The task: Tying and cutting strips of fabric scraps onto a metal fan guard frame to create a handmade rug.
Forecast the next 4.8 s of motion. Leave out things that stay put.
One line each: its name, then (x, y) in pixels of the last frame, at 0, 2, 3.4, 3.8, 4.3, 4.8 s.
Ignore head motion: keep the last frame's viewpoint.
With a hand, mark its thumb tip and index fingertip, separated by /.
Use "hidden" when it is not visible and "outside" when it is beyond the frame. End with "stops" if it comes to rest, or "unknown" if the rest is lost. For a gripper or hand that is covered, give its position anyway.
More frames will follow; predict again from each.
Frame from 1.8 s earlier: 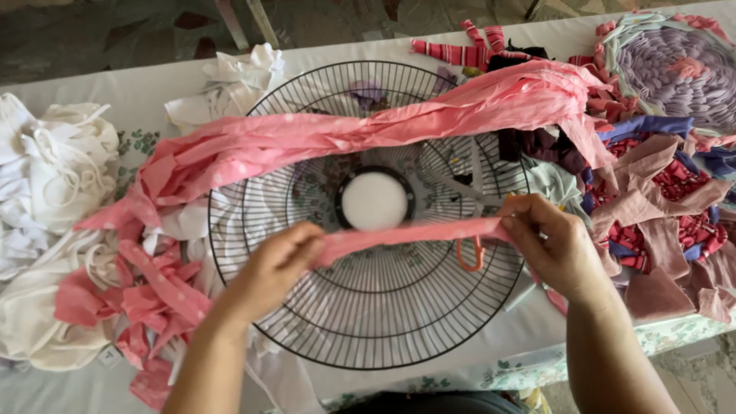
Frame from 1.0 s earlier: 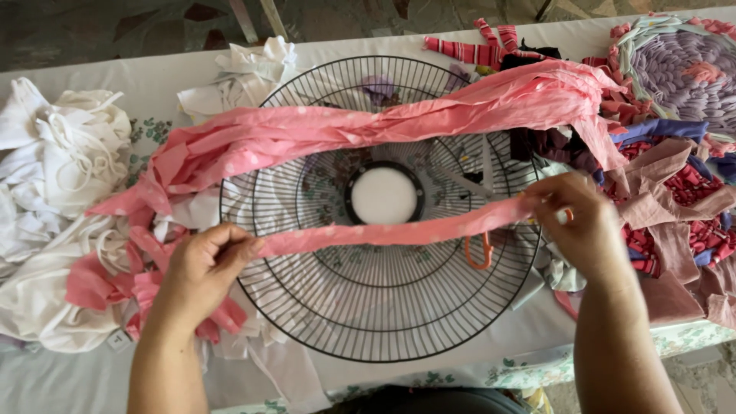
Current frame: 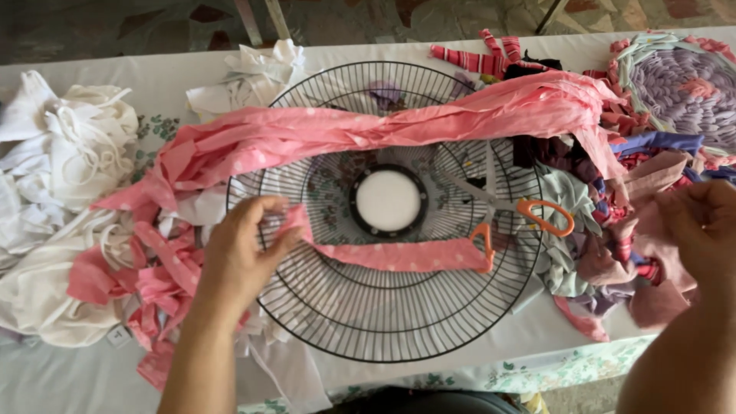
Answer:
narrow pink dotted fabric strip: (385, 256) (433, 242) stops
wide pink dotted fabric strip: hidden hidden hidden hidden (613, 130) (691, 40)
red woven rag rug with mauve fringe: (650, 219) (715, 159) (730, 138) (724, 149) stops
left hand: (301, 232)/(283, 204) (408, 255)/(414, 239) (392, 234)/(395, 221) stops
right hand: (669, 203)/(681, 196) (724, 128)/outside (649, 119)/(647, 108) (619, 167)/(632, 152) (627, 130)/(629, 131) outside

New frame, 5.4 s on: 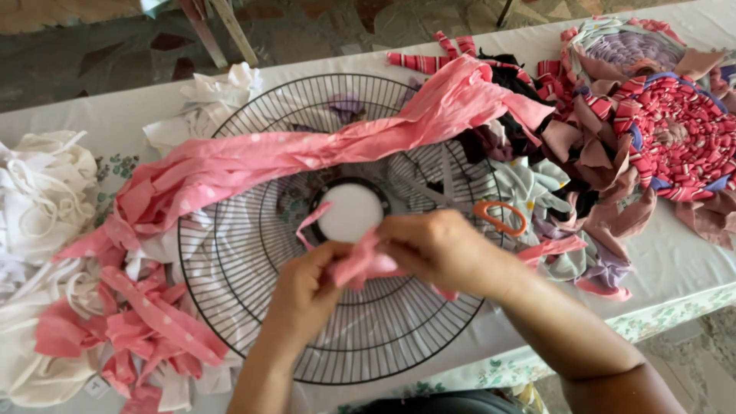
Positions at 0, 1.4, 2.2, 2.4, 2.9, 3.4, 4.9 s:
wide pink dotted fabric strip: (366, 262) (349, 231) (300, 237) (338, 237) (338, 242) (327, 240) (322, 246)
small pink fabric scrap: (552, 247) (552, 247) (552, 247) (552, 247) (552, 247) (688, 192) (522, 249)
left hand: (351, 274)/(362, 253) (192, 238)/(203, 245) (134, 253)/(124, 245) (286, 230)/(256, 196) (341, 187)/(350, 168) (304, 173)/(327, 190) (309, 181)/(324, 196)
right hand: (388, 253)/(380, 249) (471, 231)/(472, 206) (456, 227)/(449, 221) (426, 234)/(422, 220) (581, 188)/(587, 177) (667, 198)/(663, 193) (529, 139)/(532, 130)

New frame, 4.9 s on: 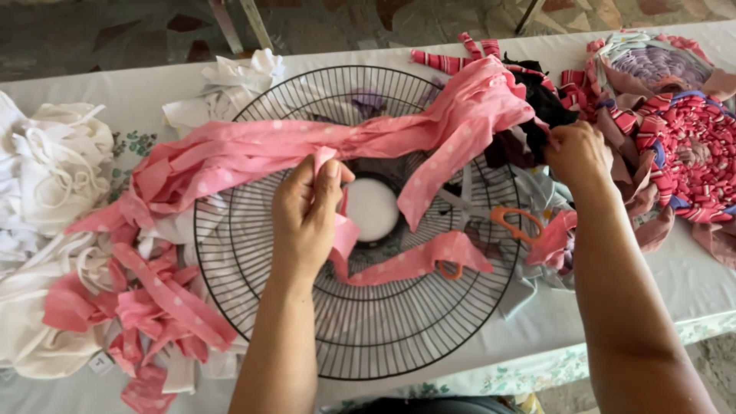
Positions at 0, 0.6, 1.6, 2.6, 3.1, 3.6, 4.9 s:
narrow pink dotted fabric strip: (397, 267) (397, 267) (397, 267) (420, 270) (418, 259) (468, 259) (383, 205)
wide pink dotted fabric strip: (342, 233) (342, 239) (338, 232) (273, 211) (327, 243) (309, 220) (292, 220)
orange-handled scissors: (470, 209) (470, 209) (470, 209) (610, 203) (520, 200) (515, 208) (503, 147)
left hand: (335, 165)/(348, 182) (336, 170)/(350, 186) (298, 162)/(320, 153) (359, 217)/(342, 200) (337, 182)/(327, 172) (449, 246)/(454, 245) (375, 157)/(359, 164)
right hand: (549, 140)/(552, 131) (476, 146)/(462, 108) (508, 120)/(511, 112) (645, 216)/(641, 187) (551, 196)/(554, 172) (538, 216)/(549, 202) (477, 178)/(481, 157)

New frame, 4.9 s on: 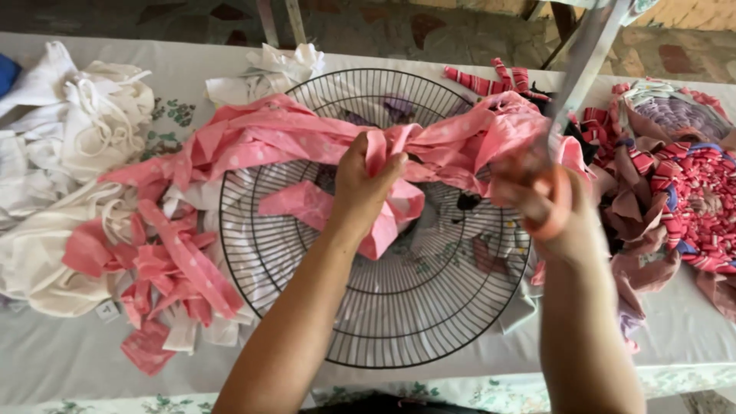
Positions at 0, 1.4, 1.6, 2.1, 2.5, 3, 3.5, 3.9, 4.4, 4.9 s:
narrow pink dotted fabric strip: (405, 205) (406, 199) (408, 199) (408, 201) (403, 199) (356, 193) (359, 202) (358, 203) (357, 203) (379, 206)
wide pink dotted fabric strip: (316, 207) (315, 210) (314, 209) (315, 209) (311, 210) (342, 223) (340, 230) (341, 230) (339, 231) (296, 206)
orange-handled scissors: (552, 136) (472, 122) (474, 121) (468, 126) (464, 125) (390, 187) (390, 186) (392, 184) (390, 185) (463, 121)
left hand: (406, 159)/(390, 163) (427, 183)/(413, 187) (419, 180)/(397, 193) (417, 184)/(403, 182) (408, 166)/(393, 178) (347, 142)/(330, 165) (356, 155)/(332, 180) (354, 152)/(329, 179) (348, 149)/(327, 175) (370, 174)/(363, 152)
right hand: (496, 193)/(502, 175) (420, 166)/(435, 147) (422, 165)/(437, 145) (416, 173)/(433, 151) (414, 169)/(428, 153) (396, 229)/(393, 214) (398, 225)/(398, 213) (395, 217)/(403, 214) (392, 221)/(403, 211) (416, 162)/(427, 154)

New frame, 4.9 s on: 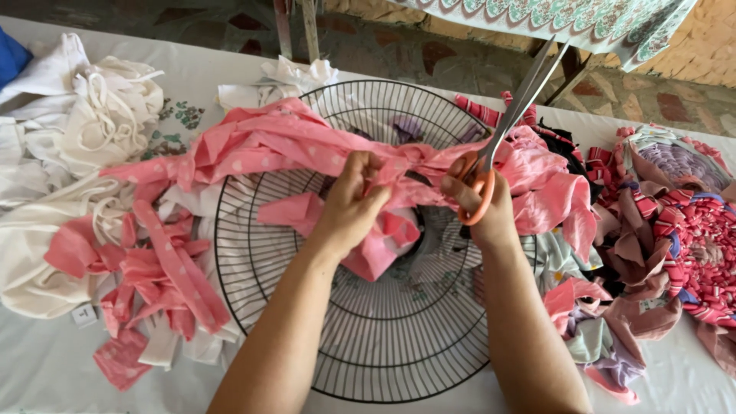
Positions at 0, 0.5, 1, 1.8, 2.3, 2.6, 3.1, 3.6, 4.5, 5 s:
narrow pink dotted fabric strip: (399, 224) (409, 221) (414, 230) (408, 225) (411, 228) (412, 228) (414, 228) stops
left hand: (392, 191)/(387, 168) (417, 196)/(409, 190) (433, 203)/(420, 206) (415, 198)/(425, 194) (428, 190)/(424, 198) (424, 190)/(422, 208) (425, 195)/(423, 218) (432, 202)/(431, 211) (428, 200)/(428, 201) (432, 205)/(431, 201)
right hand: (439, 182)/(450, 176) (426, 203)/(440, 181) (430, 197)/(442, 176) (440, 183)/(451, 176) (431, 198)/(444, 177) (431, 208)/(443, 182) (433, 200)/(447, 178) stops

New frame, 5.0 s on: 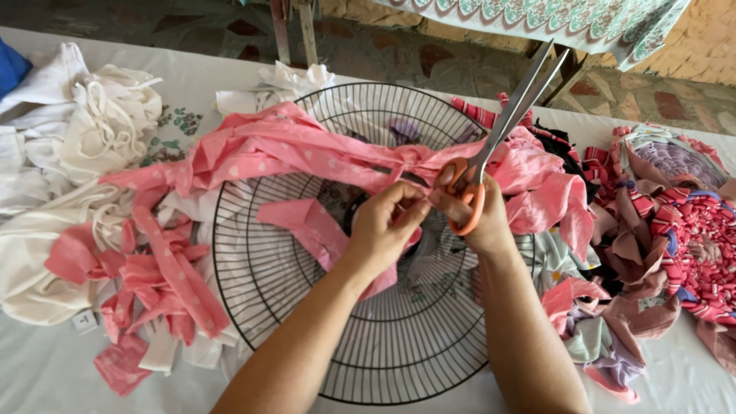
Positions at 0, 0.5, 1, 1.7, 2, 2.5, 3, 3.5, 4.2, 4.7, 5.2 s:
narrow pink dotted fabric strip: (412, 236) (388, 223) (389, 224) (389, 222) (389, 222) (393, 222) (389, 226) (398, 241) (419, 206) (410, 222) (410, 227)
wide pink dotted fabric strip: (316, 228) (352, 253) (352, 255) (348, 256) (348, 256) (352, 257) (350, 261) (356, 264) (310, 225) stops
orange-handled scissors: (484, 154) (405, 206) (408, 208) (409, 209) (409, 209) (542, 154) (571, 247) (569, 239) stops
left hand: (428, 208)/(427, 204) (363, 158)/(360, 164) (375, 172)/(370, 172) (372, 174)/(367, 177) (372, 174)/(366, 177) (359, 171)/(361, 160) (369, 176)/(372, 168) (365, 179)/(369, 175) (396, 185)/(394, 178) (405, 193)/(404, 192) (410, 196)/(407, 200)
right hand: (429, 201)/(444, 179) (401, 242)/(408, 229) (407, 245)/(415, 236) (407, 238)/(427, 241) (407, 238)/(428, 240) (508, 192)/(511, 174) (584, 252)/(599, 258) (395, 212)/(392, 198) (455, 190)/(437, 181) (419, 203)/(422, 195) (422, 209)/(426, 203)

